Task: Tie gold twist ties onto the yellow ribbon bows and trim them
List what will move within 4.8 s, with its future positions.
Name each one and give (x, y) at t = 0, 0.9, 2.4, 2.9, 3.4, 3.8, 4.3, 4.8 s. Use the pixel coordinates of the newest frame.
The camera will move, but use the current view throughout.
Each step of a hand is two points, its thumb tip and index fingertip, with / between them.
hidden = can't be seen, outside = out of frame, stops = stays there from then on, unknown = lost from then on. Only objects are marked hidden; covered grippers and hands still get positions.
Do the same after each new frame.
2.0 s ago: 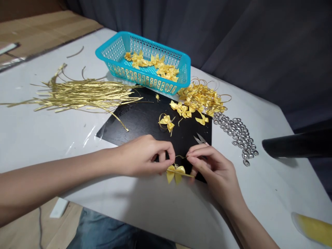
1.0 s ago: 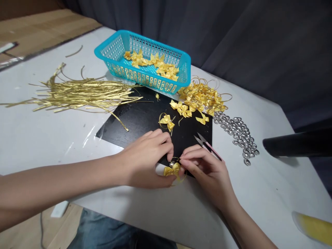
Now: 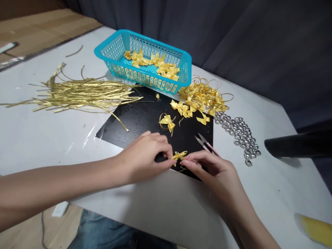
yellow ribbon bow with silver bead: (179, 156) (181, 153) (182, 150) (183, 151) (182, 155) (180, 158) (180, 159) (181, 161)
gold twist tie: (183, 166) (179, 166) (190, 164) (185, 160) (186, 157) (184, 156) (183, 159) (183, 161)
left hand: (176, 160)/(170, 162) (178, 154)/(174, 159) (178, 153)/(175, 157) (179, 154)/(175, 158) (180, 157)/(175, 161) (180, 160)/(175, 164) (180, 161)/(175, 165) (180, 163)/(176, 166)
right hand: (183, 161)/(182, 161) (179, 157)/(186, 158) (210, 154)/(203, 156) (189, 159)/(189, 155) (191, 157)/(187, 158) (191, 156)/(185, 156) (192, 157)/(185, 159) (191, 156)/(185, 159)

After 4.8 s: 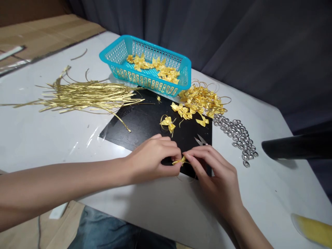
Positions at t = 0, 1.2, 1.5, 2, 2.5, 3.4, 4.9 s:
yellow ribbon bow with silver bead: (181, 160) (182, 161) (185, 156) (184, 152) (182, 154) (182, 152) (183, 147)
left hand: (180, 163)/(177, 166) (181, 162)/(178, 167) (181, 158)/(179, 163) (179, 155)/(178, 160) (178, 156)/(176, 161) (177, 156)/(176, 161) (185, 143)/(180, 149)
right hand: (191, 156)/(185, 158) (192, 158)/(187, 159) (194, 161)/(189, 161) (188, 160)/(188, 163) (190, 154)/(196, 155) (188, 159)/(199, 161) (185, 160)/(183, 159)

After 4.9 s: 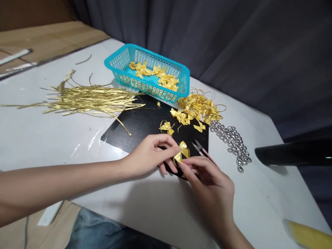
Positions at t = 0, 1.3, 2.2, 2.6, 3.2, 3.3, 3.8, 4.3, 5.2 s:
yellow ribbon bow with silver bead: (182, 152) (182, 150) (178, 163) (178, 163) (178, 164) (179, 165) (181, 167) (181, 163) (178, 154)
gold twist tie: (180, 165) hidden (180, 174) (181, 170) (181, 167) (181, 167) (190, 160) (195, 168) (183, 174)
left hand: (184, 148)/(178, 154) (184, 150)/(182, 149) (183, 167)/(172, 160) (181, 167)/(172, 162) (181, 167)/(172, 163) (181, 167)/(172, 163) (180, 169)/(171, 165) (184, 163)/(171, 156) (179, 154)/(170, 149)
right hand: (182, 164)/(181, 164) (179, 165)/(177, 168) (185, 161)/(183, 165) (185, 161)/(184, 163) (186, 160)/(184, 159) (185, 161)/(183, 162) (202, 153)/(201, 154) (218, 161)/(217, 164) (200, 178)/(198, 185)

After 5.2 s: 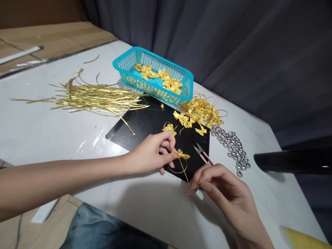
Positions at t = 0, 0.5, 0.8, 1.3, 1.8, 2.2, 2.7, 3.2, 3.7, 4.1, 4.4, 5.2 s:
yellow ribbon bow with silver bead: (181, 156) (182, 158) (182, 160) (182, 161) (178, 147) (178, 145) (180, 146) (181, 147) (181, 151) (180, 153) (181, 152) (184, 152)
gold twist tie: (186, 174) (191, 172) (191, 173) (190, 175) (174, 163) (166, 163) (172, 161) (160, 168) (159, 170) (159, 171) stops
pink-handled thread snips: (204, 156) (204, 156) (204, 156) (204, 156) (204, 156) (205, 158) (202, 163) (208, 162) (200, 170) (191, 166) stops
left hand: (182, 156)/(173, 150) (178, 160)/(184, 161) (183, 162)/(183, 164) (181, 161)/(181, 160) (170, 147)/(173, 151) (169, 145)/(178, 151) (183, 155)/(179, 148) (175, 152)/(181, 151) (179, 159)/(180, 154) (176, 160)/(181, 156) (177, 160)/(182, 153) (180, 162)/(184, 154)
right hand: (202, 179)/(201, 186) (212, 172)/(212, 176) (212, 174)/(212, 180) (213, 177)/(212, 183) (179, 222)/(174, 193) (206, 160)/(208, 155) (206, 167)/(207, 166) (210, 169)/(200, 161) (202, 170)/(195, 167) (193, 167)/(187, 168) stops

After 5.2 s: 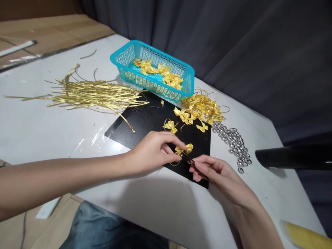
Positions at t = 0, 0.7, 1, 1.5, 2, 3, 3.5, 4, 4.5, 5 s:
yellow ribbon bow with silver bead: (185, 149) (185, 149) (185, 149) (185, 149) (185, 148) (183, 135) stops
gold twist tie: (159, 170) (159, 170) (159, 170) (159, 170) (159, 170) (173, 150) (173, 150) (176, 157) (182, 164) (184, 170)
pink-handled thread snips: (192, 161) (192, 161) (192, 161) (192, 161) (195, 160) (200, 156) (200, 159) stops
left hand: (182, 159)/(186, 151) (182, 159)/(186, 151) (182, 159)/(186, 151) (183, 159)/(186, 151) (183, 158)/(186, 149) (165, 161)/(163, 161) (167, 160)/(161, 167) (167, 165)/(165, 168) (177, 164)/(173, 168) (175, 173)/(175, 177)
right hand: (194, 163)/(190, 166) (195, 163)/(190, 165) (195, 162)/(191, 166) (195, 163)/(191, 167) (198, 163)/(194, 165) (203, 159)/(199, 156) (198, 161)/(195, 155) (194, 167)/(189, 163) (190, 174)/(186, 162) (190, 172)/(186, 168)

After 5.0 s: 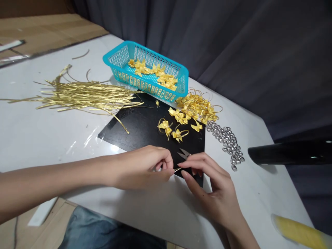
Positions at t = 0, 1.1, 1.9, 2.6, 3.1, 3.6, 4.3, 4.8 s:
gold twist tie: (177, 169) (204, 163) (211, 174) (204, 120) (237, 33) (256, 35) (229, 72) (248, 63)
left hand: (169, 172)/(168, 177) (164, 155)/(159, 159) (244, 72)/(231, 87) (215, 142)/(205, 135) outside/(239, 25) unknown
right hand: (183, 171)/(179, 168) (215, 156)/(215, 157) (229, 171)/(227, 176) (223, 119)/(210, 125) (295, 1)/(255, 29) unknown

